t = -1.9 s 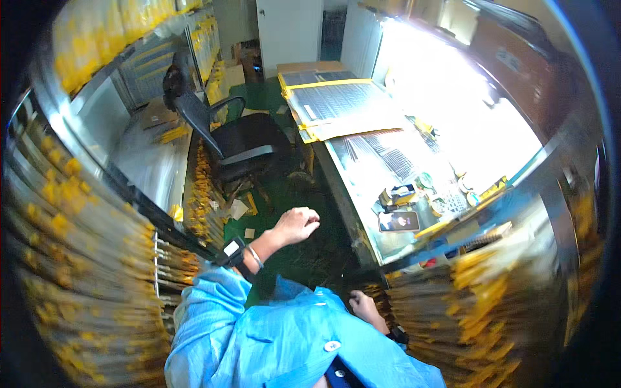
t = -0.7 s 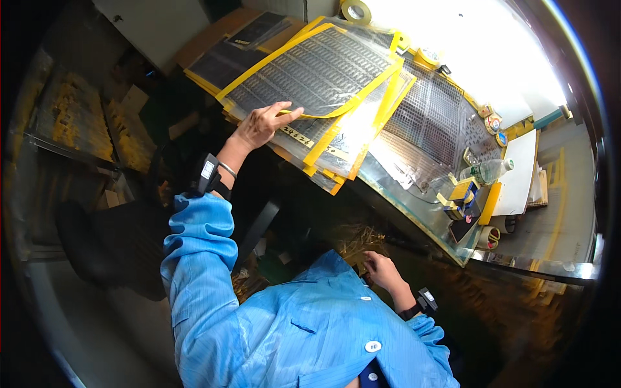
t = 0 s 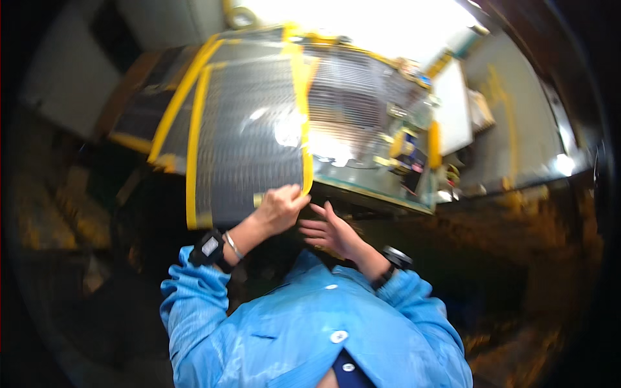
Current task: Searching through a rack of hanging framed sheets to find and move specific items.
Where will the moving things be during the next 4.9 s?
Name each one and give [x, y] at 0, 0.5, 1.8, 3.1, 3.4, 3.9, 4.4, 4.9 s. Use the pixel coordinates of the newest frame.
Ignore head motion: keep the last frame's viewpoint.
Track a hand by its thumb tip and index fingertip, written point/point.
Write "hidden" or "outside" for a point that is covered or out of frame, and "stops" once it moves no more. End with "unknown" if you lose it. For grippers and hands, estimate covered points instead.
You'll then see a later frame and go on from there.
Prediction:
yellow-edged film sheet labeled 30085: [250, 141] [420, 226] [544, 312] [522, 319] [507, 319] [496, 319] [498, 319] [492, 316]
left hand: [298, 202]/[301, 200] [387, 236]/[406, 219] [527, 325]/[525, 324] [503, 316]/[500, 316] [484, 318]/[482, 320] [478, 326]/[477, 329] stops
right hand: [327, 209]/[307, 211] [398, 246]/[396, 224] [505, 328]/[502, 327] [500, 321]/[498, 321] [484, 323]/[482, 325] [472, 331]/[471, 335] [475, 331]/[473, 332] [468, 327]/[465, 328]

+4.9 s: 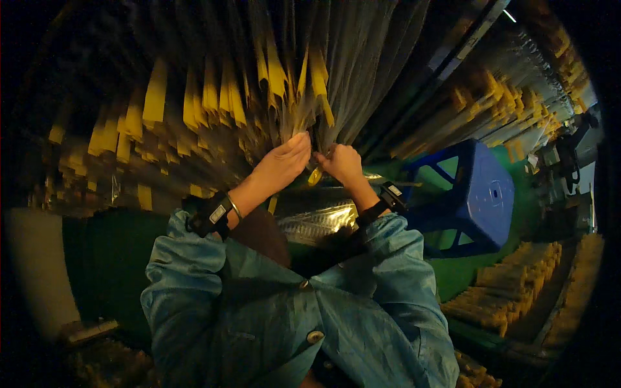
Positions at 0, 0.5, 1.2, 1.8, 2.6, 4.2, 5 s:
yellow-edged film sheet labeled 30085: [312, 213] [314, 210] [324, 214] [366, 230] [422, 262] hidden hidden
left hand: [297, 160]/[304, 143] [295, 159]/[304, 143] [313, 188]/[317, 171] [303, 181]/[309, 162] [309, 168]/[318, 156] [306, 173]/[315, 161] [480, 317]/[485, 293]
right hand: [319, 157]/[328, 153] [343, 146]/[346, 144] [342, 148]/[348, 142] [421, 255]/[411, 223] [503, 347]/[512, 335] [331, 166]/[336, 153] [442, 281]/[440, 278]

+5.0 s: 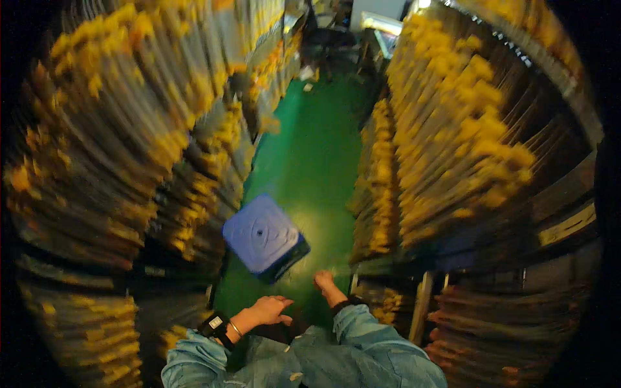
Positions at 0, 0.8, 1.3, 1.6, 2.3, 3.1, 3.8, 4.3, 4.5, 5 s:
yellow-edged film sheet labeled 24626: hidden [385, 16] [385, 16] [385, 16] [385, 13] [364, 5] [327, 32] [342, 97] [344, 237] outside
left hand: [291, 318]/[291, 299] [321, 117]/[315, 111] [346, 42]/[346, 42] [361, 31]/[361, 32] [370, 18]/[369, 18] [370, 8]/[374, 6] [355, 70]/[356, 78] [337, 226]/[335, 228] [334, 325]/[329, 319] outside
right hand: [311, 270]/[311, 268] [339, 129]/[337, 129] [349, 87]/[348, 88] [358, 76]/[358, 79] [352, 49]/[354, 53] [365, 17]/[369, 16] [319, 37]/[317, 50] [245, 217]/[251, 238] outside/[295, 384] outside

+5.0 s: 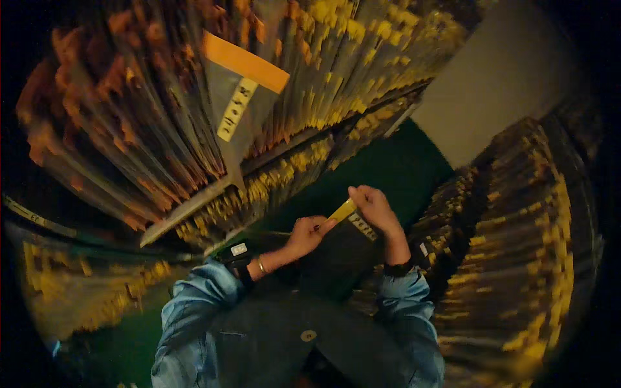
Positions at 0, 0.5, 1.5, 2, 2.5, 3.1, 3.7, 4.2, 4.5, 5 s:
yellow-edged film sheet labeled 24626: [335, 242] [377, 184] [282, 209] [281, 206] [277, 212] [275, 214] [280, 211] [278, 214] [276, 218] [272, 217]
left hand: [332, 220]/[328, 223] [352, 180]/[348, 188] [276, 199]/[276, 194] [265, 197]/[265, 189] [265, 197]/[265, 187] [261, 204]/[264, 199] stops
right hand: [350, 184]/[358, 196] [371, 140]/[363, 151] [277, 174]/[276, 172] [281, 170]/[281, 167] [281, 172]/[281, 169] [274, 174]/[273, 171] [276, 171]/[275, 169] [270, 179]/[269, 175] [265, 185]/[262, 180] [272, 178]/[267, 173]

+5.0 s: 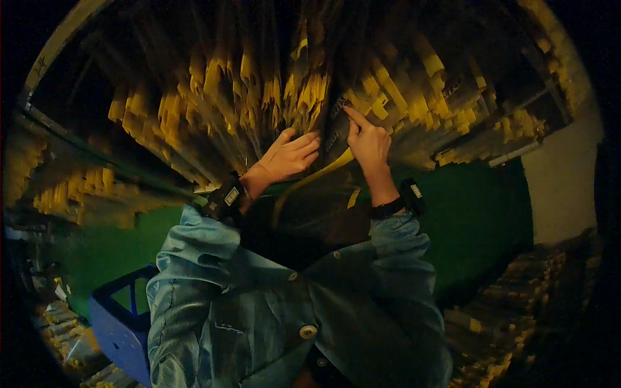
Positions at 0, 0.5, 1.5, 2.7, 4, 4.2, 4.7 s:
yellow-edged film sheet labeled 24626: [318, 194] [319, 199] [323, 202] [430, 282] [380, 142] [347, 124] hidden
left hand: [304, 159]/[316, 150] [316, 150]/[338, 138] [319, 176]/[319, 165] [316, 182]/[322, 162] [317, 152]/[330, 152] [319, 146]/[333, 151] [299, 193]/[305, 180]
right hand: [353, 121]/[349, 107] [341, 123]/[344, 113] [354, 120]/[356, 126] [515, 356]/[531, 350] [386, 217]/[400, 212] [332, 159]/[339, 153] [334, 175]/[339, 176]

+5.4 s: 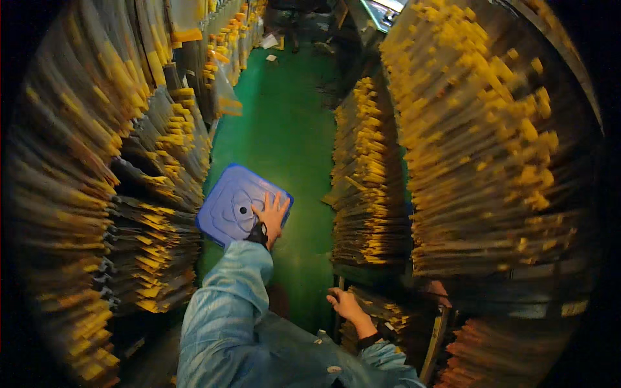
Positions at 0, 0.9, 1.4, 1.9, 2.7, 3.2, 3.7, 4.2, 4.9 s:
yellow-edged film sheet labeled 15366: hidden outside outside outside outside outside [369, 16] [390, 35] [407, 51]
left hand: [277, 223]/[287, 201] [297, 103]/[294, 99] [308, 23]/[307, 24] outside outside outside [376, 6]/[372, 7] [405, 31]/[399, 36] [434, 42]/[436, 44]
right hand: [329, 297]/[331, 291] [306, 104]/[301, 101] [326, 39]/[325, 40] [336, 14]/[335, 15] outside outside [376, 2]/[378, 7] [402, 32]/[395, 40] [461, 56]/[463, 57]

